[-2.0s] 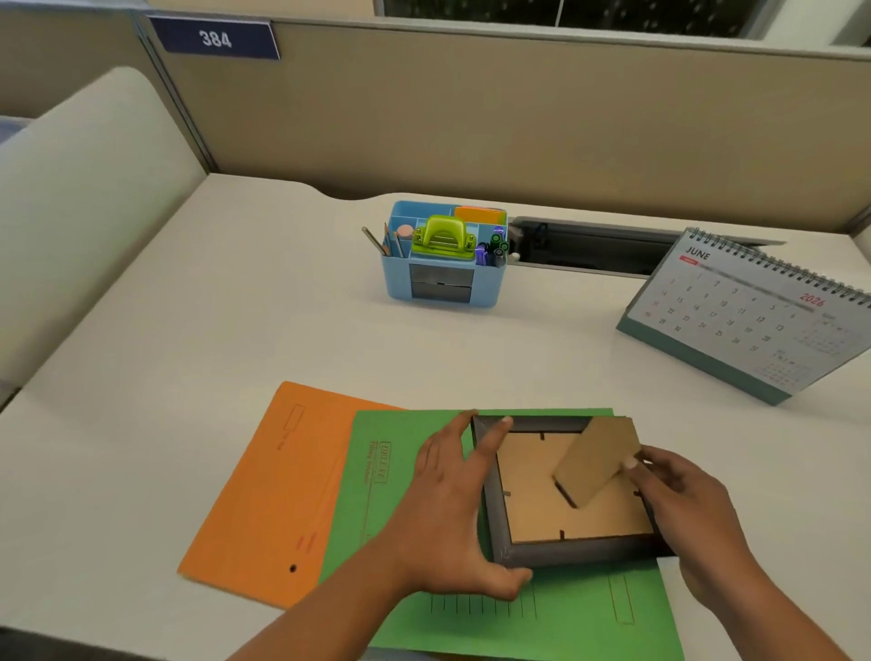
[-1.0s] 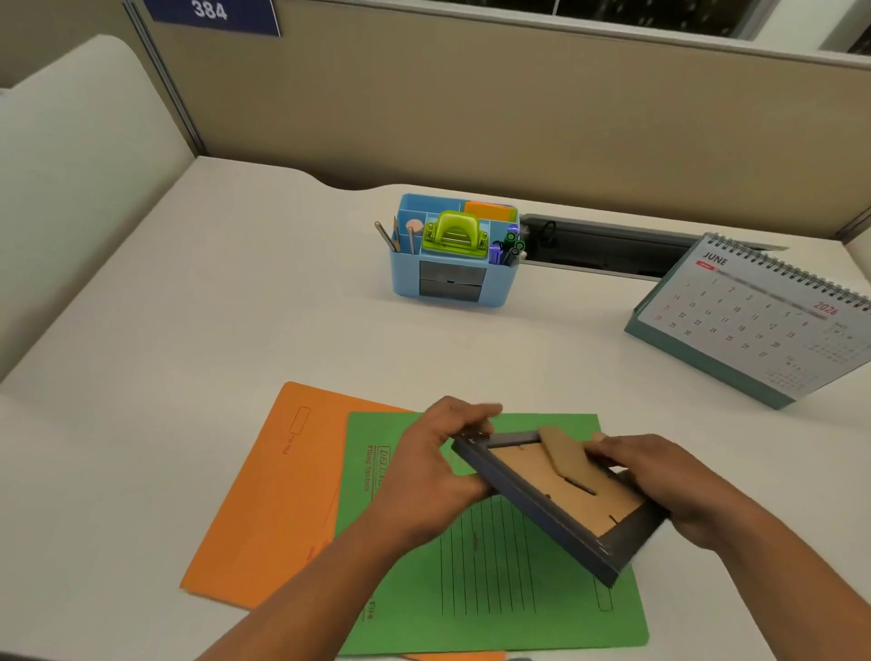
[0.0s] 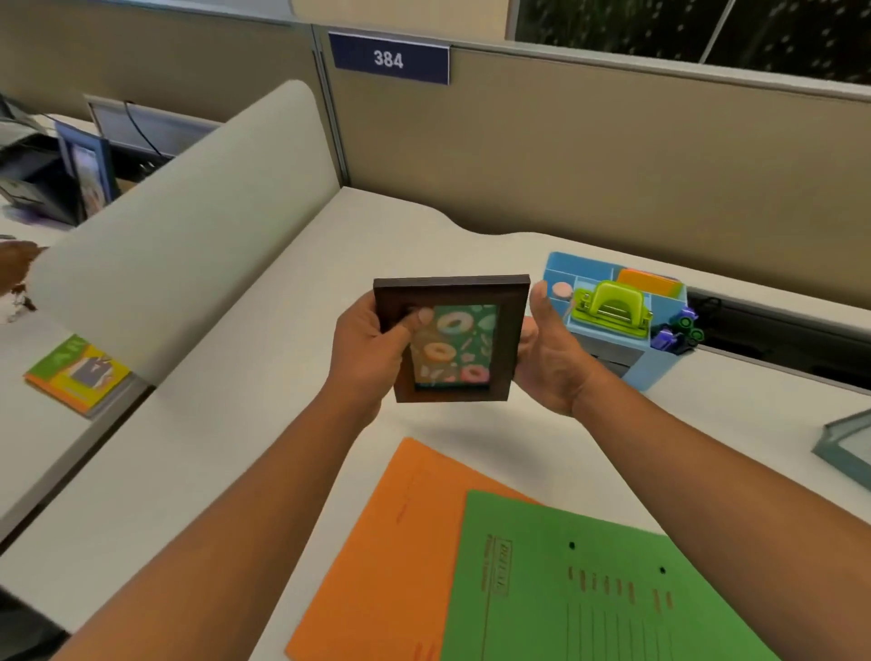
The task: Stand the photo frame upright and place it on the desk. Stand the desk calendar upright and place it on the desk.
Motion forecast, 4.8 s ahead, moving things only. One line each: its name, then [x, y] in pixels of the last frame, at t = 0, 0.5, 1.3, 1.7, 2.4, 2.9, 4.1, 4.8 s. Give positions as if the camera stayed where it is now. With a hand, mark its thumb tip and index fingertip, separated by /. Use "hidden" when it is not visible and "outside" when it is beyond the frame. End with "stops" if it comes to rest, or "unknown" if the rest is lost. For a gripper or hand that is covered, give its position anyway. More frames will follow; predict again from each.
dark brown photo frame: [452, 341] [429, 301] stops
green file folder: [606, 620] [606, 620] [606, 620] [606, 620] [606, 620] [577, 603] [808, 585] outside
orange file folder: [401, 566] [401, 566] [401, 566] [401, 566] [401, 566] [401, 566] [401, 566] [480, 606]
left hand: [423, 311]/[418, 294] [374, 286]/[388, 281] [382, 287]/[390, 281] [398, 299]/[383, 291] [520, 555]/[485, 484] [478, 646]/[445, 612] outside/[620, 624] outside/[571, 626]
right hand: [522, 276]/[469, 300] [465, 247]/[438, 277] [459, 241]/[440, 276] [464, 257]/[445, 289] [639, 475]/[637, 452] outside outside outside

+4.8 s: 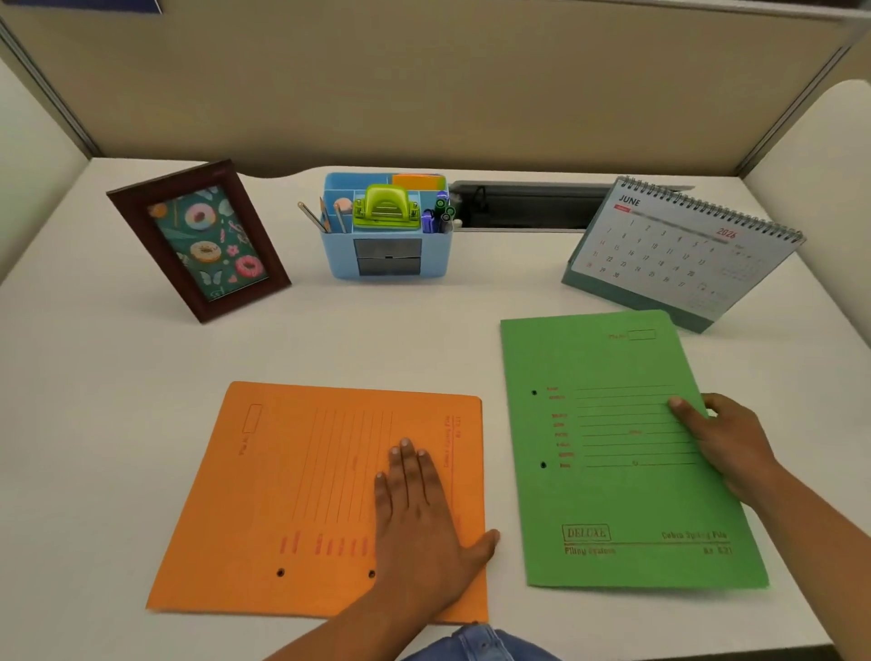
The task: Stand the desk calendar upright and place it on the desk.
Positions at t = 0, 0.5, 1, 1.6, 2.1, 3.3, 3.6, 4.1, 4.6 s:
green file folder: [615, 439] [575, 434] [579, 418] [579, 418] [579, 418] [579, 418] [600, 323] [600, 333] [603, 343]
orange file folder: [340, 491] [333, 489] [342, 493] [332, 482] [419, 384] [561, 436] [531, 422] stops
left hand: [494, 539]/[418, 471] [478, 562]/[417, 483] [340, 546]/[269, 540] [255, 551]/[267, 539] [335, 432]/[340, 417] [493, 421]/[484, 417] [459, 398]/[459, 392] [460, 399]/[450, 384] [452, 397]/[447, 394]
right hand: [670, 397]/[675, 403] [634, 411]/[648, 385] [483, 400]/[484, 372] [388, 444]/[394, 414] [530, 353]/[519, 342] [644, 438]/[644, 424] [619, 429]/[615, 411] [615, 425]/[625, 406] [616, 428]/[620, 407]

